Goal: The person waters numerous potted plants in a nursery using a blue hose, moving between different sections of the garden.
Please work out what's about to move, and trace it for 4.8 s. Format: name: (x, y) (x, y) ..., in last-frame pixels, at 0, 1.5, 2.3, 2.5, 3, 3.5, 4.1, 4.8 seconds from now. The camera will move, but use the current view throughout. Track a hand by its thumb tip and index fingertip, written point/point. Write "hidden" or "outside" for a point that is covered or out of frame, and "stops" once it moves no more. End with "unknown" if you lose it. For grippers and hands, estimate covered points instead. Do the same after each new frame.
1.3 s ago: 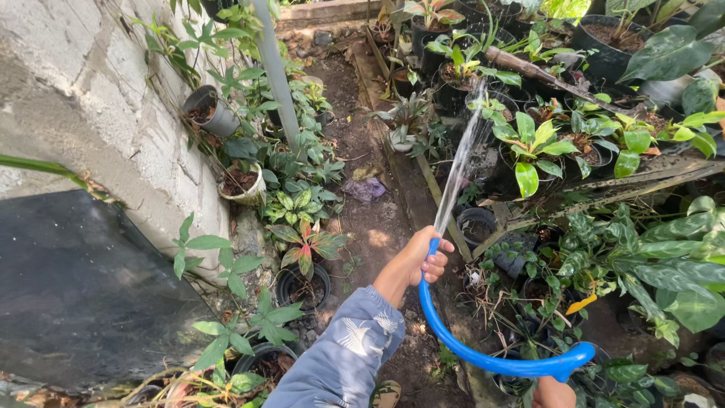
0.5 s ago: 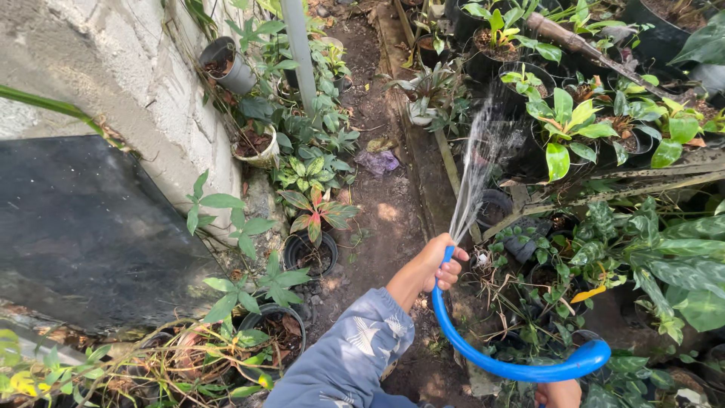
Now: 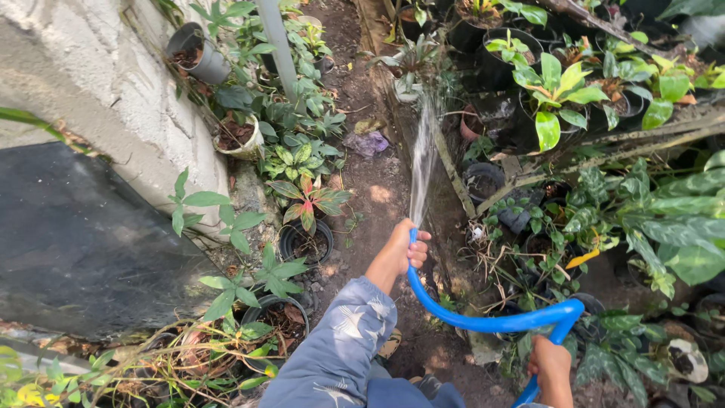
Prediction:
blue garden hose: (481, 324) (491, 342) outside outside outside outside outside outside
left hand: (415, 226)/(426, 236) (427, 238)/(436, 250) (522, 313)/(527, 328) (539, 343)/(541, 359) (547, 336)/(551, 351) outside outside outside
right hand: (535, 332)/(540, 346) (547, 376)/(545, 389) outside outside outside outside outside outside

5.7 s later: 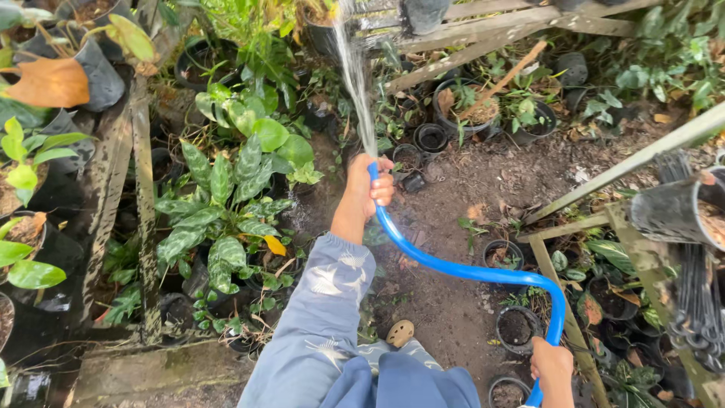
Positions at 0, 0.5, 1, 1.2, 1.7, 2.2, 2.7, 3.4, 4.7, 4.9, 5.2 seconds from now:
blue garden hose: (476, 273) (506, 319) (514, 315) (510, 311) (506, 307) (526, 346) (529, 348) (557, 377) outside outside outside
left hand: (378, 160)/(391, 166) (424, 178)/(439, 192) (431, 186)/(443, 197) (426, 185)/(439, 196) (436, 170)/(449, 181) (462, 231)/(473, 242) (453, 231)/(464, 240) (524, 236)/(532, 248) outside outside outside
right hand: (535, 336)/(539, 351) (548, 359)/(552, 375) (556, 361)/(558, 380) (556, 364)/(558, 382) (555, 367)/(555, 382) (575, 395)/outside outside outside outside outside outside

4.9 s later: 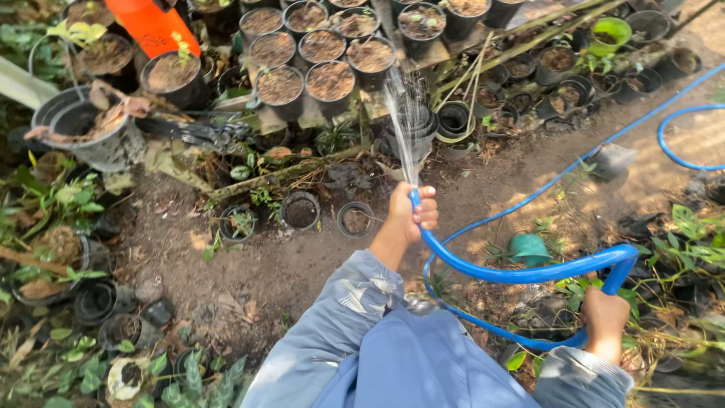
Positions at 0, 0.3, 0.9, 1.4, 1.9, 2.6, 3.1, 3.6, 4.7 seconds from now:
blue garden hose: (527, 275) (517, 235) (504, 142) (425, 134) (475, 174) (453, 207) (412, 219) (424, 183) (467, 151)
left hand: (417, 186)/(428, 194) (395, 147)/(410, 150) (384, 48)/(396, 47) (300, 49)/(317, 47) (367, 86)/(383, 86) (356, 156)/(368, 159) (381, 150)/(385, 147) (422, 101)/(426, 111) (437, 103)/(446, 107)
right hand: (593, 287)/(587, 302) (591, 284)/(587, 302) (590, 189)/(591, 207) (518, 170)/(524, 182) (562, 192)/(571, 206) (501, 202)/(501, 187) (386, 108)/(381, 108) (420, 69)/(411, 65) (430, 43)/(434, 42)

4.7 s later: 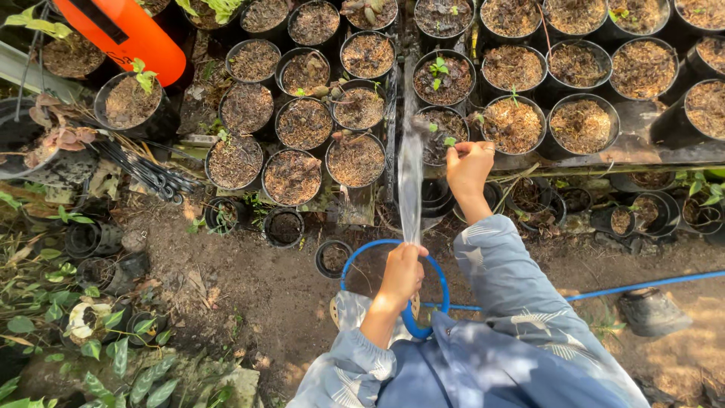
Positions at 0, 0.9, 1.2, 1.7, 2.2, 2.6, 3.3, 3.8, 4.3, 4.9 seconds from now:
blue garden hose: (417, 331) (413, 319) (411, 319) (412, 320) (406, 319) (405, 320) (407, 325) (409, 323) (390, 351) outside
black pot with two small green leaves: (438, 135) (438, 135) (438, 135) (438, 135) (438, 135) (438, 135) (438, 135) (438, 135) (438, 139) (404, 246)
left hand: (413, 248)/(425, 254) (404, 237)/(416, 241) (403, 237)/(416, 243) (406, 241)/(417, 244) (405, 240)/(416, 243) (404, 242)/(417, 244) (403, 247)/(415, 251) (406, 244)/(419, 249) (383, 273)/(395, 280) (314, 352)/(325, 359)
right hand: (451, 150)/(457, 150) (460, 145)/(452, 129) (456, 140)/(455, 136) (425, 130)/(433, 115) (434, 111)/(434, 108) (457, 132)/(457, 125) (460, 110)/(461, 113) (519, 195)/(533, 180) (448, 156)/(436, 160) (411, 263)/(407, 259)

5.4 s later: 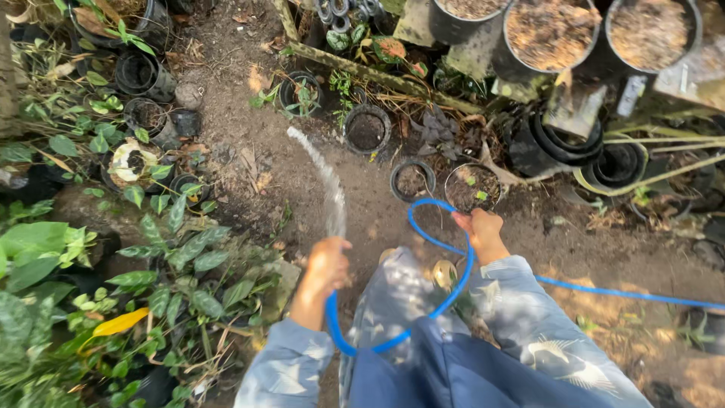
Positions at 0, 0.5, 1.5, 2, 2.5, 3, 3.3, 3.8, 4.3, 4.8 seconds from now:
blue garden hose: (362, 351) (423, 260) (421, 201) (437, 240) (559, 291) (680, 274) (693, 270) outside (715, 109) (664, 111)
black pot with two small green leaves: (472, 189) (426, 147) (405, 142) stops
left hand: (338, 240)/(345, 245) (401, 203)/(401, 210) (407, 203)/(407, 211) (489, 228)/(485, 235) (602, 199)/(606, 204) outside outside outside outside/(669, 10) (645, 18)/(664, 30)
right hand: (475, 209)/(469, 212) (434, 159)/(435, 160) (422, 153)/(421, 147) (508, 170)/(500, 166) (653, 148)/(656, 156) outside outside outside outside outside

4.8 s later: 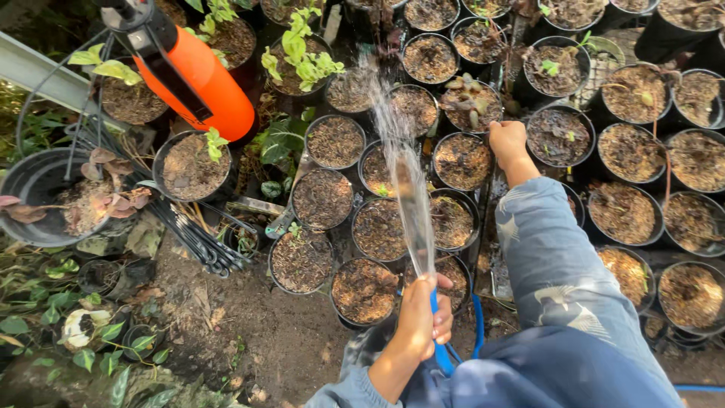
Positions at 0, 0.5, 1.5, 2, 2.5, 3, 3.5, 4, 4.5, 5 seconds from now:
blue garden hose: (446, 365) (463, 367) outside outside outside (351, 363) (363, 337) (357, 353) (358, 352) (352, 373)
black pot with brownish succulent: (471, 105) (496, 63) (561, 276) (483, 334) (418, 340) (408, 304) (377, 272) (377, 273) (377, 268) (357, 294)
left hand: (430, 278)/(446, 284) (468, 310)/(484, 321) outside outside outside (339, 393)/(341, 402) (328, 369)/(333, 371) (324, 360)/(331, 362) (316, 358)/(323, 358) (340, 379)/(346, 378)
right hand: (489, 123)/(491, 128) (522, 91)/(516, 100) (574, 301)/(566, 300) (494, 353)/(485, 350) (427, 356)/(422, 356) (417, 317)/(418, 317) (387, 283)/(386, 285) (388, 281)/(390, 283) (383, 276)/(384, 279) (363, 310)/(360, 303)

